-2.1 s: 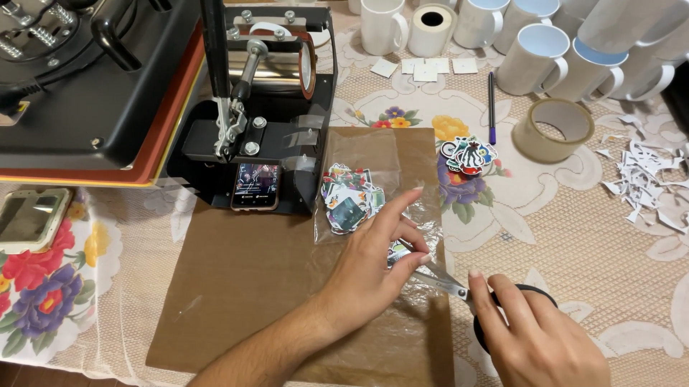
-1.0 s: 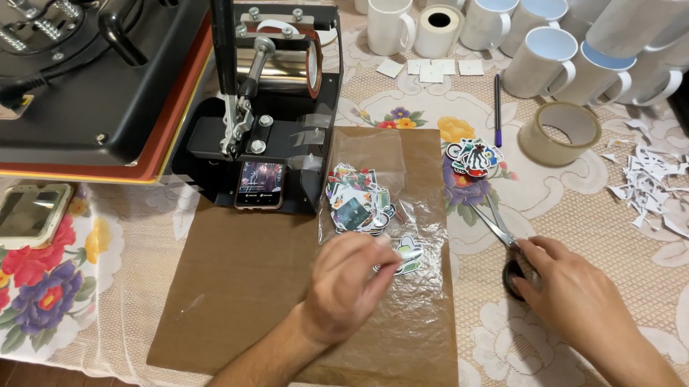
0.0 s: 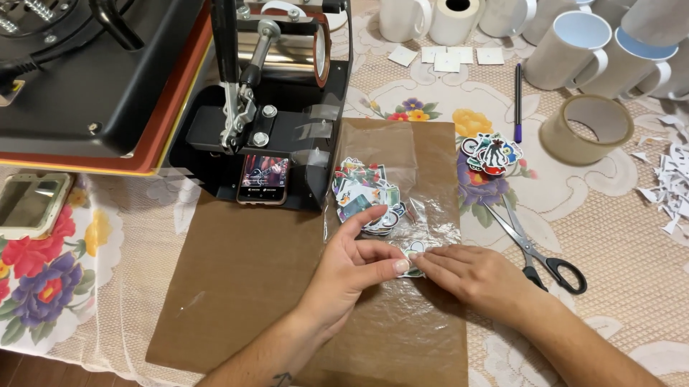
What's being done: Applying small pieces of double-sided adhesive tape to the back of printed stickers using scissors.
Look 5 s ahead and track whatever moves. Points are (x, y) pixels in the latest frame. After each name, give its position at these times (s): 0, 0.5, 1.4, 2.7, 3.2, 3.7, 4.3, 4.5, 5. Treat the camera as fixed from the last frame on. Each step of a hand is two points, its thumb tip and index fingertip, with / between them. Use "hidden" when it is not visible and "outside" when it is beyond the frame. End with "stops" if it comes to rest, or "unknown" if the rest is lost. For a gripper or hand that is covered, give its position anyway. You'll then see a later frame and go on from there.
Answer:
oblong black sticker with lettering: (415, 256) (430, 244) (421, 260) (425, 275) (425, 272) (467, 230) (498, 179) stops
left hand: (404, 265)/(386, 209) (411, 295)/(420, 258) (417, 273)/(383, 205) (417, 272)/(382, 202) (420, 272)/(381, 198) (404, 262)/(398, 222) (400, 253)/(408, 245) (399, 255)/(408, 246) (402, 254)/(404, 250)
right hand: (435, 277)/(416, 259) (442, 255)/(441, 231) (436, 272)/(429, 252) (429, 286)/(429, 258) (431, 281)/(431, 256) (472, 226)/(468, 214) (427, 251)/(427, 231) (427, 251)/(426, 236) (422, 255)/(427, 240)

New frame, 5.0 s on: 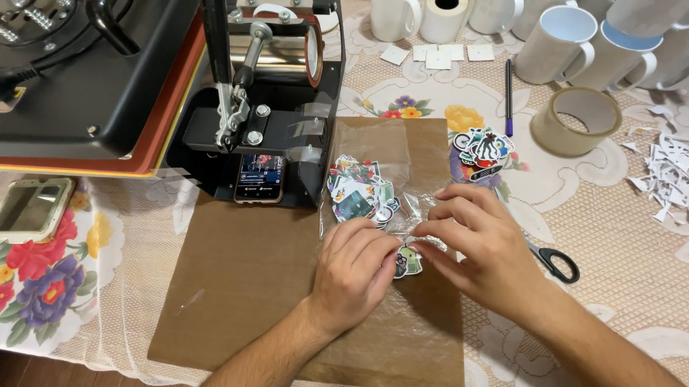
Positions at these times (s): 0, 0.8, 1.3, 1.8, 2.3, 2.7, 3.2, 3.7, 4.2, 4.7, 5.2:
rounded black-and-white sticker: (398, 266) (395, 263) (396, 264) (398, 264) (398, 254) (409, 258) (411, 264) (407, 265) (399, 265) (494, 144) (489, 151)
left hand: (393, 247)/(396, 243) (402, 254)/(401, 252) (395, 247)/(390, 220) (397, 284)/(393, 264) (389, 258)/(386, 246) (402, 268)/(412, 248) (407, 275)/(417, 252) (403, 277)/(411, 254) (402, 273)/(397, 251) (391, 262)/(391, 237) (392, 262)/(396, 250)
right hand: (413, 247)/(417, 232) (417, 265)/(404, 235) (427, 239)/(429, 228) (418, 277)/(414, 240) (419, 271)/(418, 268) (417, 272)/(417, 269) (418, 268)/(419, 268) (415, 269)/(417, 258) (418, 267)/(415, 268) (500, 152)/(500, 161) (486, 174)/(481, 165)

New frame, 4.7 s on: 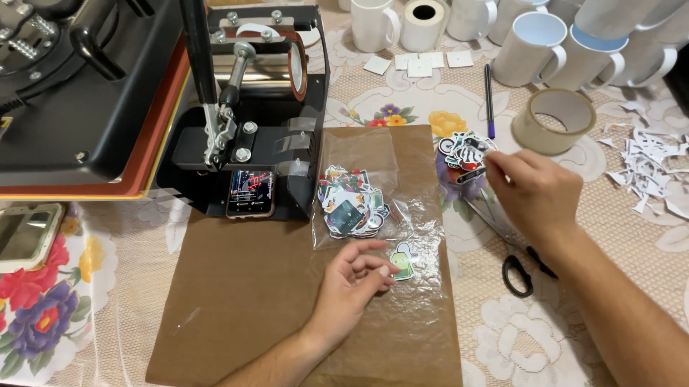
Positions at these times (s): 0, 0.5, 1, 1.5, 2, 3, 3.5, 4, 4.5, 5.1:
black-handled scissors: (510, 239) (510, 239) (510, 239) (510, 239) (510, 239) (510, 239) (506, 244) (506, 247) (496, 360) (468, 341)
strip of clear tape: hidden hidden hidden hidden hidden (289, 173) (366, 237) (395, 260) (426, 264) (437, 270)
left hand: (386, 271)/(385, 246) (387, 270)/(390, 258) (290, 208)/(298, 204) (264, 172)/(286, 180) (267, 165)/(286, 177) (282, 177)/(284, 183) (359, 248)/(353, 239) (386, 265)/(379, 261) (410, 274)/(410, 267) (420, 277)/(417, 270)
right hand: (486, 158)/(486, 166) (474, 179)/(469, 170) (429, 212)/(424, 201) (469, 238)/(463, 231) (468, 241)/(463, 234) (500, 234)/(499, 206) (512, 268)/(514, 234) (518, 275)/(520, 254) outside/(465, 339) (420, 356)/(439, 337)

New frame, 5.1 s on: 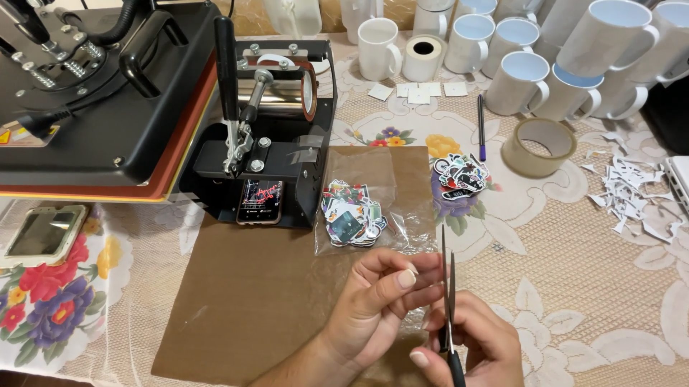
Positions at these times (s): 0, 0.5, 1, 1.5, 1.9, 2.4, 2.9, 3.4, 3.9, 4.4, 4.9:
black-handled scissors: (449, 328) (445, 318) (447, 314) (455, 312) (445, 294) (446, 302) (437, 295) (488, 263) (493, 251) stops
green tea-bag sticker: (394, 273) (394, 273) (394, 273) (394, 273) (394, 273) (394, 273) (394, 273) (394, 273) (394, 273) (390, 268) (399, 257)
left hand: (411, 278)/(409, 272) (408, 277)/(402, 275) (411, 275)/(407, 274) (399, 274)/(400, 269) (389, 264)/(372, 197) (401, 267)/(402, 202) (406, 261)/(405, 207) (411, 267)/(400, 234) (383, 255)/(360, 214) (383, 260)/(361, 215) (397, 267)/(375, 222)
right hand: (410, 350)/(428, 334) (409, 340)/(425, 328) (412, 330)/(429, 325) (423, 312)/(436, 308) (478, 291)/(467, 282) (481, 297)/(467, 288) (477, 295)/(460, 284) (497, 290)/(499, 258) (473, 288)/(468, 259) (403, 286)/(397, 270) (419, 265)/(406, 250)

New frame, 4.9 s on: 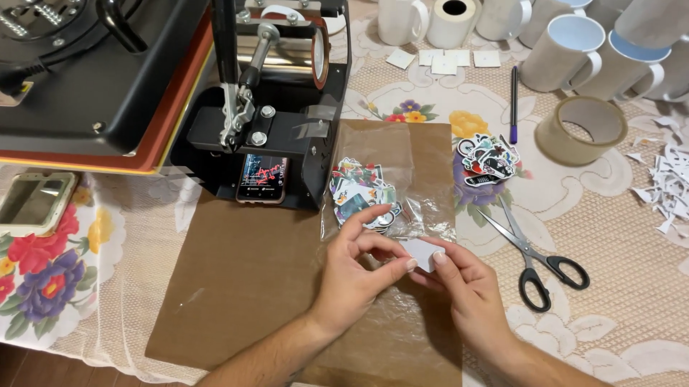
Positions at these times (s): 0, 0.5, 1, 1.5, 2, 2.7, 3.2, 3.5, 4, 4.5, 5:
black-handled scissors: (527, 249) (527, 249) (527, 249) (527, 249) (527, 249) (527, 249) (527, 249) (528, 249) (509, 355) (484, 349) (489, 348)
green tea-bag sticker: (421, 254) (424, 260) (421, 260) (420, 261) (424, 257) (463, 202) (514, 146) stops
left hand: (414, 261)/(392, 209) (416, 263)/(394, 211) (420, 267)/(394, 211) (418, 265)/(394, 214) (411, 256)/(375, 199) (402, 250)/(398, 232) (399, 240)/(398, 236) (404, 248)/(403, 243) (431, 272)/(431, 263) (446, 274)/(453, 270) (449, 275)/(455, 269)
right hand: (437, 258)/(422, 240) (435, 264)/(417, 245) (431, 277)/(422, 248) (428, 280)/(423, 250) (445, 261)/(431, 247) (474, 204)/(467, 191) (511, 224)/(513, 199) (541, 283)/(539, 247) (467, 369)/(473, 321) (432, 356)/(453, 330) (434, 345)/(456, 334)

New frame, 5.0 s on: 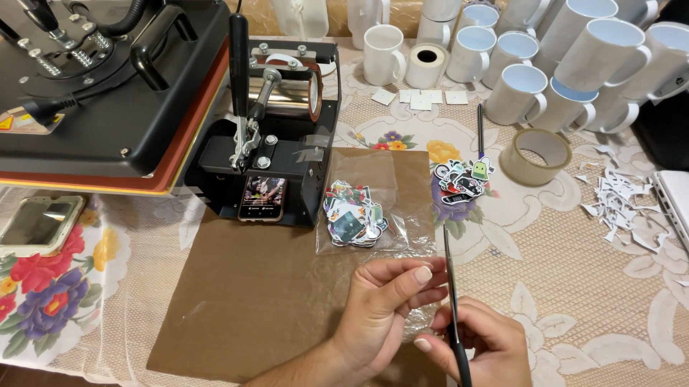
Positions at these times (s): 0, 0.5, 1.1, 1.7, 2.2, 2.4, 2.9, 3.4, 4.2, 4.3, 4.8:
black-handled scissors: (454, 322) (459, 301) (451, 303) (503, 269) stops
clear plastic bag: (358, 202) (358, 202) (358, 202) (358, 202) (356, 204) (354, 205) (323, 217) (354, 289) (378, 258) (381, 250) (403, 255)
left hand: (425, 274)/(430, 270) (394, 276)/(386, 252) (412, 263)/(404, 202) (345, 247)/(322, 229) (301, 264)/(269, 259) (298, 268)/(258, 264) (285, 265)/(235, 260) (257, 257)/(198, 226) (319, 255)/(263, 209) (321, 255)/(266, 209) (336, 262)/(285, 212)
right hand: (416, 340)/(435, 330) (435, 310)/(455, 304) (486, 302)/(470, 296) (507, 312)/(510, 275) (366, 255)/(358, 241) (367, 254)/(360, 241) (341, 250)/(347, 247) (409, 315)/(404, 308) (440, 266)/(441, 230) (449, 263)/(443, 242) (451, 249)/(447, 235)

